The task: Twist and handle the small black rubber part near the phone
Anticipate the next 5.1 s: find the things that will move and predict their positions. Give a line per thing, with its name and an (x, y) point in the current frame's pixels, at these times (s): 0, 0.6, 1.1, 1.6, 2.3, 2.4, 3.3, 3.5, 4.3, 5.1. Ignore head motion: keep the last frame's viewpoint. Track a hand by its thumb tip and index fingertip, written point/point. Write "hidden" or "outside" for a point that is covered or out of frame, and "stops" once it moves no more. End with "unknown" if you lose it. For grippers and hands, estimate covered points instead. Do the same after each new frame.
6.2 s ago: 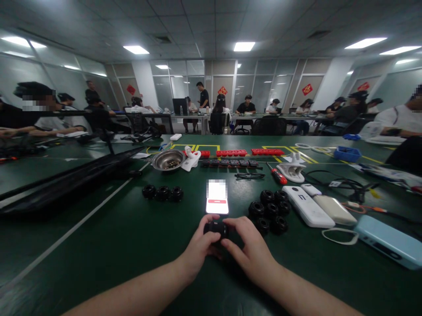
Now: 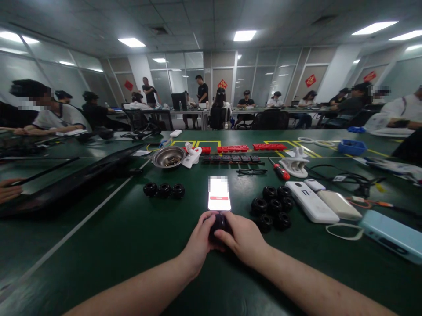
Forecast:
right hand: (218, 231)/(218, 217) (223, 235)/(215, 216) (221, 238)/(215, 216) (223, 235)/(216, 216) (226, 237)/(220, 207) (225, 233)/(224, 205) (226, 237)/(219, 216) (223, 236)/(222, 211) (226, 231)/(220, 216) (225, 233)/(222, 213)

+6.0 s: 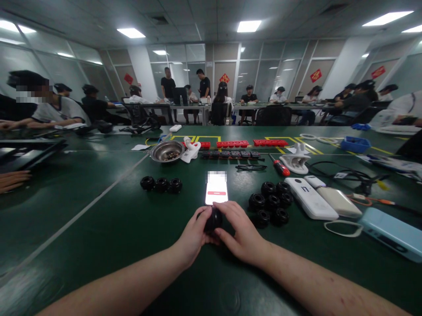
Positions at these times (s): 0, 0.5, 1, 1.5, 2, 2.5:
left hand: (211, 208)/(215, 210) (211, 209)/(217, 209) (211, 208)/(218, 209) (211, 209)/(216, 209) (213, 209)/(219, 210) (220, 229)/(223, 208)

